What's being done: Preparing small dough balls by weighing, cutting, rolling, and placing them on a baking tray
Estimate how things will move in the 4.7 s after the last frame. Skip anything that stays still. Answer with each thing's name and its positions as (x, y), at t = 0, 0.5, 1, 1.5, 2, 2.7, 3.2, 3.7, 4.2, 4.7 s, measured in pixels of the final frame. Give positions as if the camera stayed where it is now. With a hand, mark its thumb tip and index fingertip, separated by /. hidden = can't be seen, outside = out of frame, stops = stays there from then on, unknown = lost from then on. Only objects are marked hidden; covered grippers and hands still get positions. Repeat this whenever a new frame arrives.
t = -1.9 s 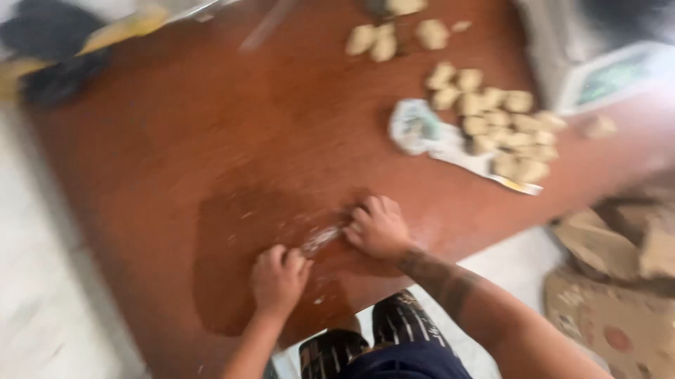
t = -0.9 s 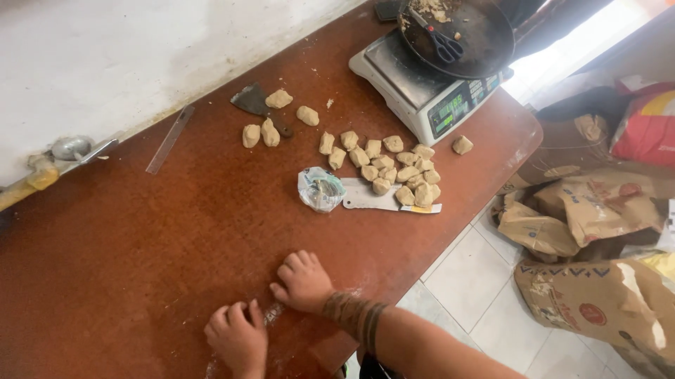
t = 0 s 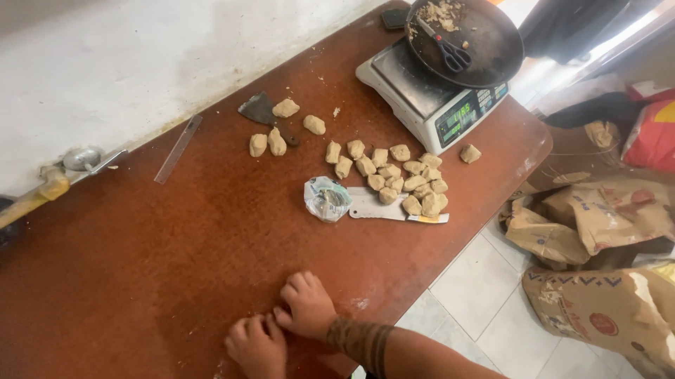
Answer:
left hand: (266, 316)/(258, 320) (270, 326)/(265, 330) (272, 341)/(266, 344) (264, 325)/(252, 325) (273, 326)/(268, 325) (289, 326)/(275, 320) (273, 350)/(265, 354) outside stops
right hand: (280, 309)/(290, 296) (283, 328)/(290, 314) (302, 319)/(301, 303) (284, 297)/(289, 284) (274, 321)/(278, 314) (274, 308)/(283, 301) (290, 327)/(295, 317) (241, 322)/(250, 317) (261, 353)/(265, 341) (266, 303)/(273, 292)

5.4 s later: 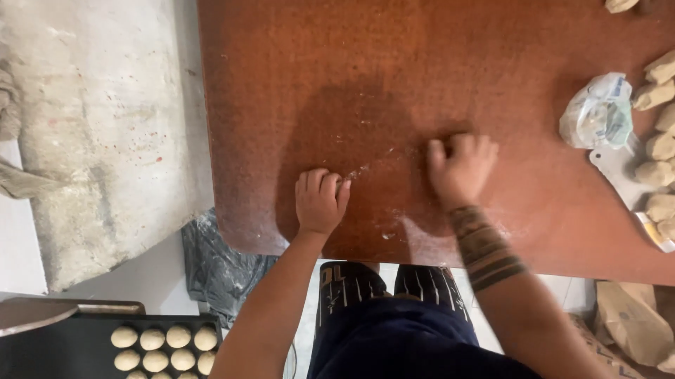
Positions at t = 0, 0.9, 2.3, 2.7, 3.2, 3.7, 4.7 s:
right hand: (433, 156)/(451, 161) (447, 162)/(459, 171) (420, 178)/(437, 179) (424, 196)/(442, 191) (434, 171)/(450, 169) (476, 175)/(484, 176) (440, 182)/(456, 182)

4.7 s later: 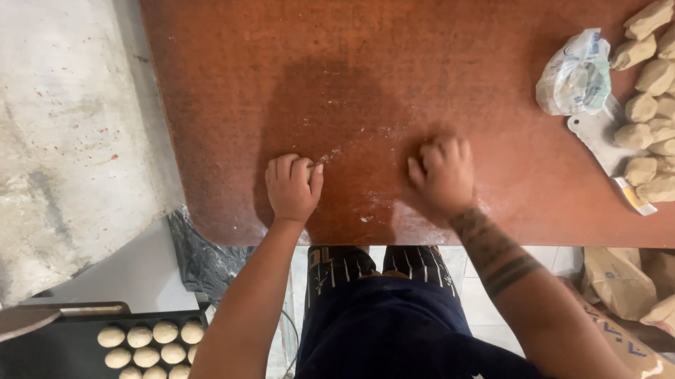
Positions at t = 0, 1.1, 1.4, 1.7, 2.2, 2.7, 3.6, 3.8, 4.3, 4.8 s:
left hand: (320, 167)/(308, 167) (390, 174)/(381, 174) (400, 178)/(393, 174) (401, 173)/(394, 173) (405, 153)/(395, 150) (406, 175)/(399, 170) (429, 164)/(424, 162) (421, 144)/(410, 146) (435, 182)/(424, 184) (431, 154)/(419, 154)
right hand: (414, 157)/(430, 156) (432, 177)/(442, 173) (419, 169)/(430, 166) (424, 175)/(433, 170) (430, 146)/(445, 143) (431, 178)/(446, 169) (441, 158)/(450, 151) (456, 136)/(473, 132) (447, 176)/(459, 169) (453, 145)/(464, 137)

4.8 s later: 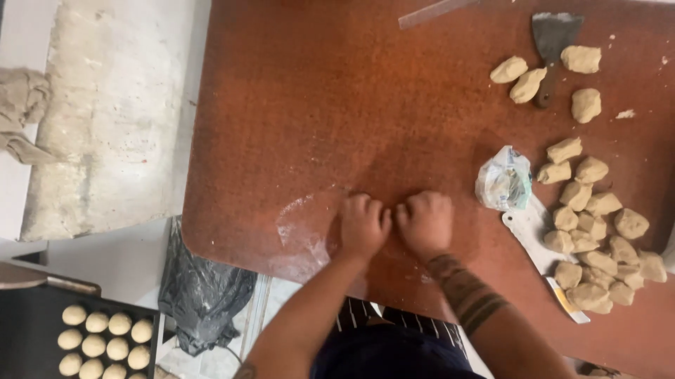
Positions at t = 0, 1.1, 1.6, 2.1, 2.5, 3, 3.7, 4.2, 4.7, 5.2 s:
round dough ball: hidden hidden hidden hidden hidden hidden hidden hidden (373, 256) (298, 180)
round dough ball: hidden hidden hidden hidden hidden hidden hidden hidden (432, 268) (361, 186)
left hand: (384, 212)/(375, 209) (393, 219)/(383, 218) (390, 229)/(378, 228) (393, 218)/(387, 215) (397, 234)/(390, 232) (386, 236)/(377, 236) (388, 244)/(378, 240) (390, 247)/(383, 242) (374, 266)/(372, 246) (299, 193)/(291, 174)
right hand: (406, 210)/(415, 205) (401, 222)/(408, 221) (408, 241)/(418, 233) (410, 221)/(420, 214) (402, 227)/(410, 227) (416, 241)/(427, 238) (422, 256)/(432, 255) (409, 256)/(422, 248) (427, 280)/(442, 263) (353, 196)/(370, 182)

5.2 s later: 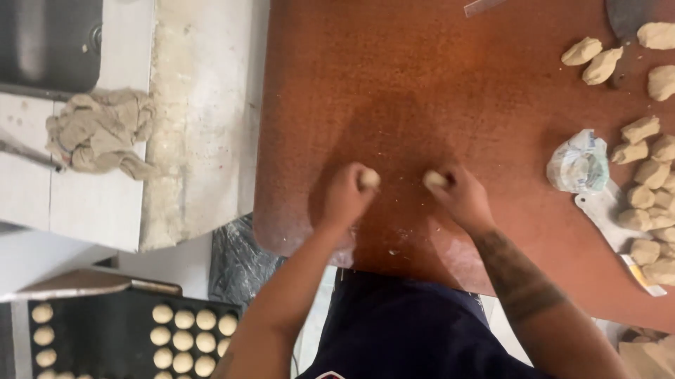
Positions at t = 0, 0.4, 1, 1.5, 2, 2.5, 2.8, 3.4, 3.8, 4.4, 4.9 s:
round dough ball: (369, 179) (331, 149) stops
round dough ball: (433, 181) (404, 152) stops
cut dough piece: (640, 128) (640, 128) (644, 131) (484, 249) hidden hidden hidden hidden hidden hidden hidden
cut dough piece: (630, 152) (630, 152) (624, 152) (459, 232) hidden hidden hidden hidden hidden hidden hidden
left hand: (376, 192)/(367, 174) (335, 154)/(317, 129) (365, 205)/(364, 198) (473, 228)/(458, 219) (416, 234)/(406, 218) (418, 224)/(408, 223) (407, 234)/(399, 232) (435, 233)/(427, 236) (413, 244)/(404, 245) (418, 229)/(406, 227) (407, 237)/(398, 235)
right hand: (430, 192)/(444, 176) (437, 151)/(446, 136) (653, 135)/(661, 128) (502, 262)/(491, 234) (498, 258)/(507, 242) (479, 229)/(496, 224) (482, 251)/(492, 245) (431, 252)/(444, 245) (443, 257)/(450, 246) (432, 234)/(449, 228) (444, 248)/(459, 244)

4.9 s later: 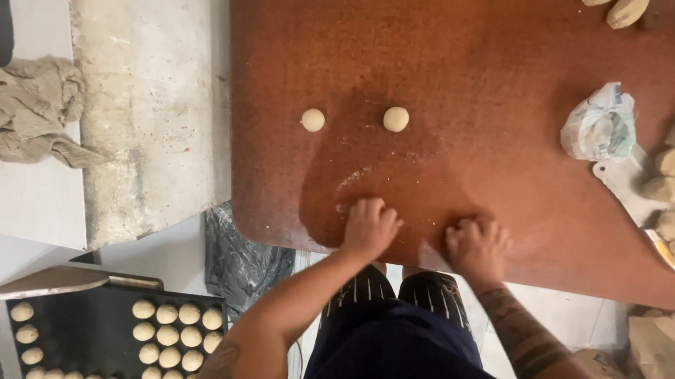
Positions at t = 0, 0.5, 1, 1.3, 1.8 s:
left hand: (403, 218)/(394, 216) (408, 194)/(397, 191) (424, 228)/(415, 229) (417, 220)/(409, 217) (404, 192)/(392, 192)
right hand: (446, 228)/(462, 223) (448, 207)/(469, 199) (432, 237)/(443, 228) (432, 226)/(440, 219) (459, 201)/(475, 197)

